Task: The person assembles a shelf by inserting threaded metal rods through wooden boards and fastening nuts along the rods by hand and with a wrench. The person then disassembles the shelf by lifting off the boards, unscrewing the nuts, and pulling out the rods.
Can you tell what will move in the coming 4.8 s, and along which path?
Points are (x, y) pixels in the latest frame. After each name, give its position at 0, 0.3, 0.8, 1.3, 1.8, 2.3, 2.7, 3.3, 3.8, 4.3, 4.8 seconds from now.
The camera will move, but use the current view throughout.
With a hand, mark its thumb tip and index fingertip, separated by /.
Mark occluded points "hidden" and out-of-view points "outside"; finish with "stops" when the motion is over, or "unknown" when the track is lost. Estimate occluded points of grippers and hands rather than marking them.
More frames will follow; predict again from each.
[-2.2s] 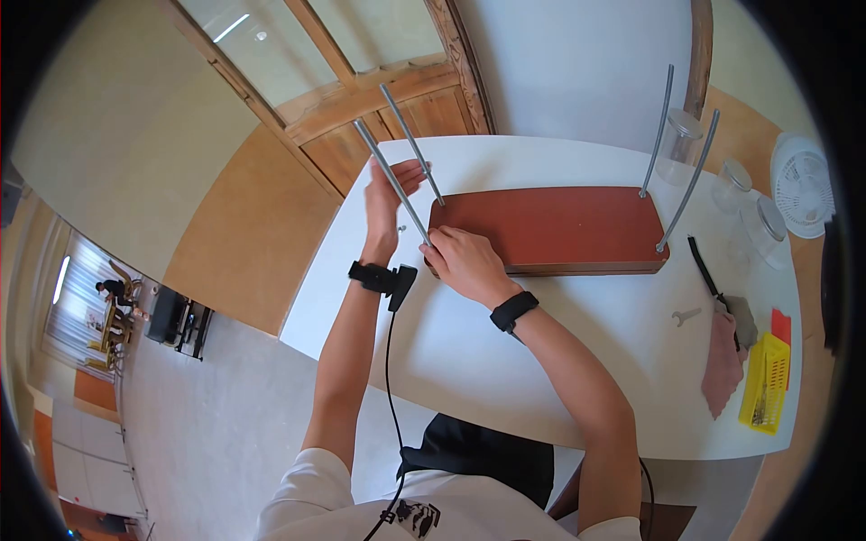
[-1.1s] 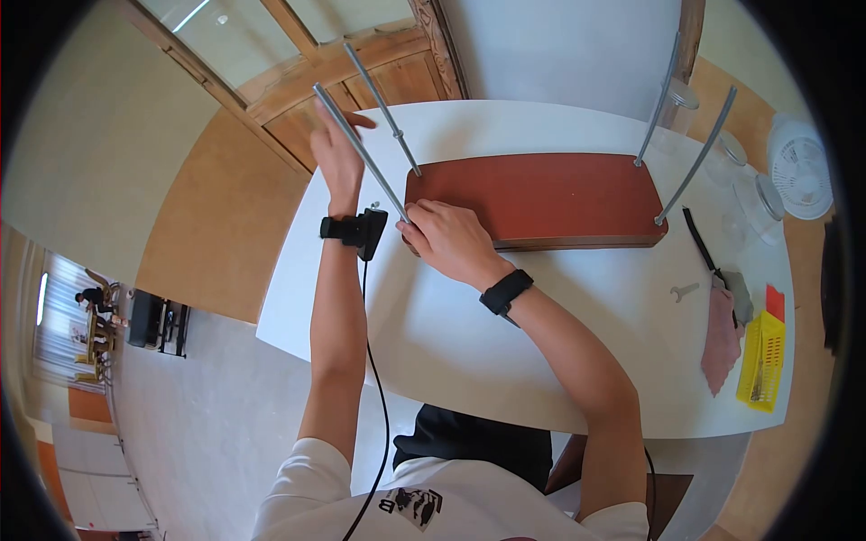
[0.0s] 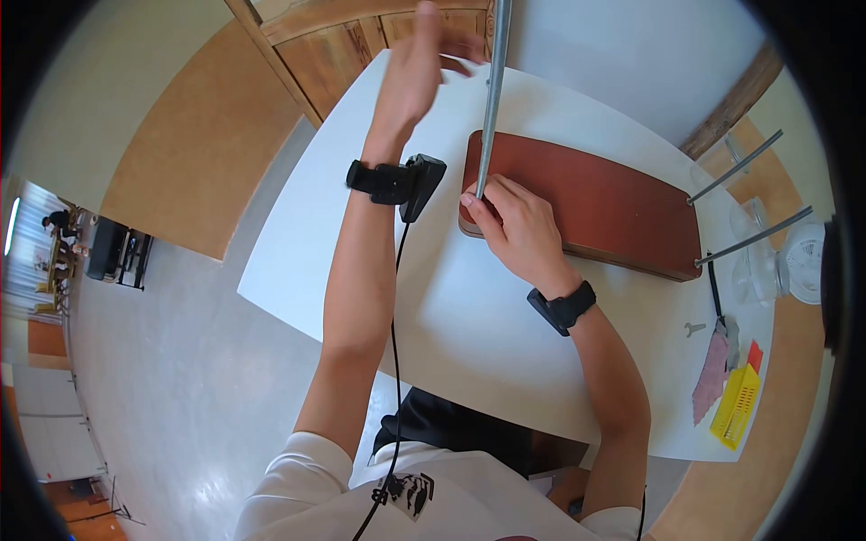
left hand: (428, 9)/(467, 49) (401, 2)/(450, 54) (426, 2)/(463, 38) (444, 4)/(477, 38) (445, 1)/(490, 47) (445, 9)/(488, 54) (447, 7)/(488, 50) (416, 4)/(459, 56) outside/(467, 39) (429, 1)/(485, 44) (447, 3)/(492, 41)

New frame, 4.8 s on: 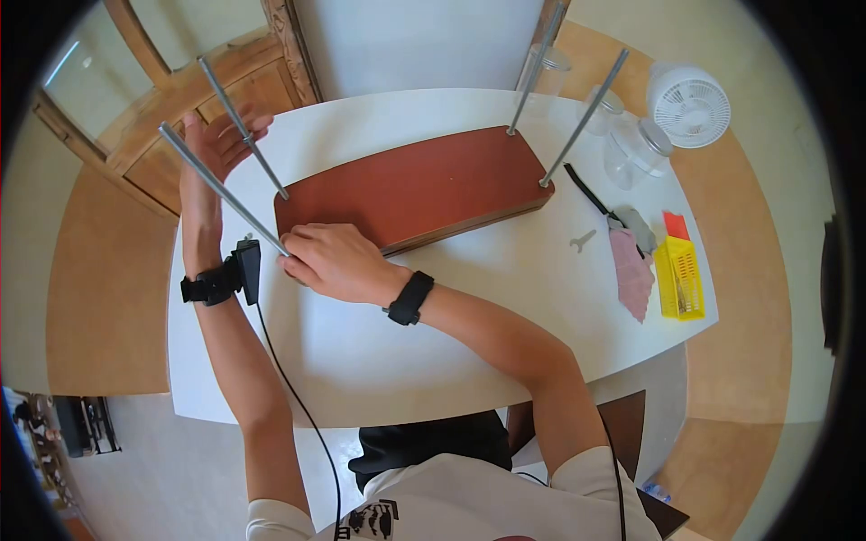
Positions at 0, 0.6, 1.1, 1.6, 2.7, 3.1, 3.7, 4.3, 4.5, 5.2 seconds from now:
small silver metal nut: (248, 137) (247, 135) (243, 131) hidden hidden (237, 128) (232, 129) (231, 120) (233, 128) (232, 115)
left hand: (185, 113)/(242, 113) (163, 130)/(209, 123) (156, 129)/(209, 119) (170, 119)/(230, 112) (158, 128)/(206, 129) (165, 123)/(208, 125) (164, 122)/(213, 114) (152, 127)/(200, 114) (161, 124)/(208, 117) (160, 120)/(203, 104)

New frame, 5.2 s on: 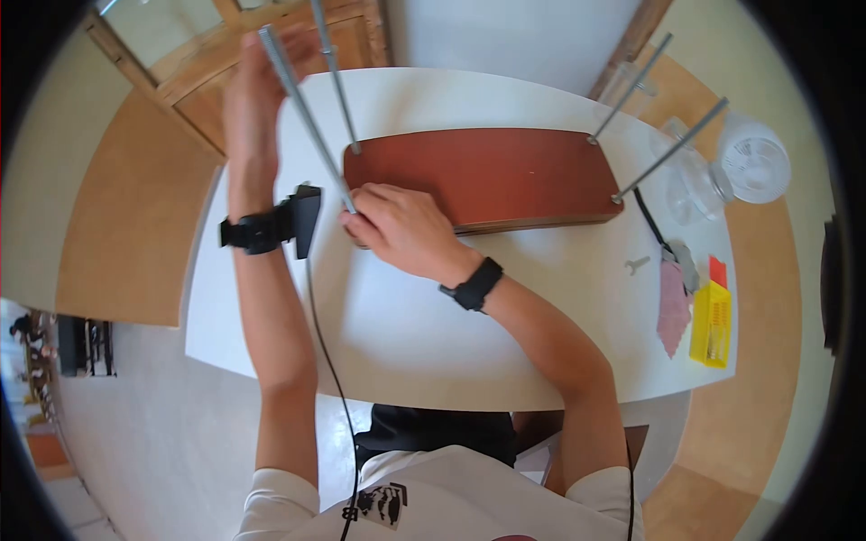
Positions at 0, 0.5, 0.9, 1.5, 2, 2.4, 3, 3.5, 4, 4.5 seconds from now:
small silver metal nut: (327, 50) (319, 59) hidden hidden hidden hidden (306, 51) (310, 40) (308, 38) hidden
left hand: (246, 36)/(295, 33) (256, 38)/(302, 43) (239, 41)/(300, 43) (205, 52)/(276, 34) (219, 43)/(297, 33) (240, 37)/(318, 36) (280, 42)/(304, 33) (220, 51)/(269, 48) (200, 41)/(266, 26) (105, 145)/(183, 97)
right hand: (348, 217)/(365, 215) (347, 216)/(366, 218) (345, 215)/(357, 209) (344, 214)/(356, 211) (343, 214)/(355, 211) (343, 216)/(357, 211) (344, 218)/(352, 214) (344, 218)/(351, 213) (344, 218)/(351, 213) (334, 222)/(341, 216)

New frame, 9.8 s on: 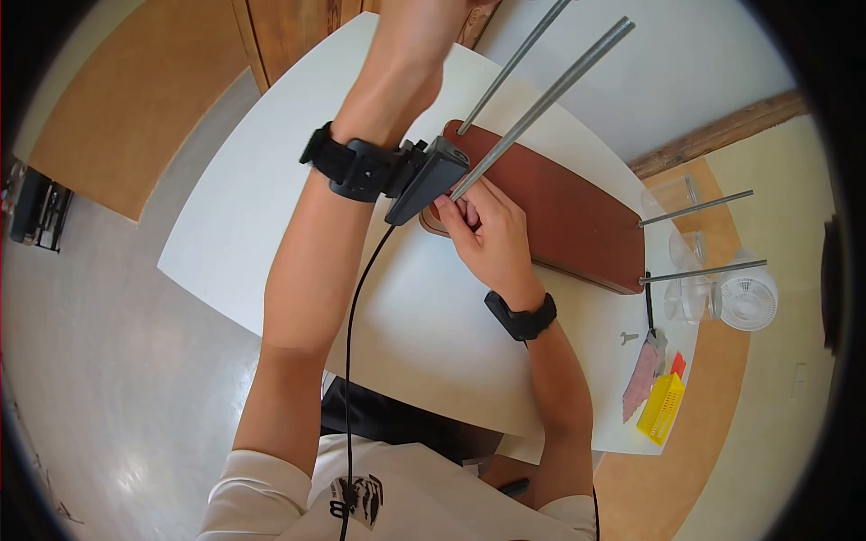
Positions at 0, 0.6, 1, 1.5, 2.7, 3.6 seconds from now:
small silver metal nut: hidden hidden hidden outside outside (599, 5)
right hand: (443, 198)/(448, 196) (449, 198)/(452, 195) (450, 198)/(452, 194) (459, 203)/(467, 202) (469, 210)/(470, 209) (471, 210)/(471, 207)

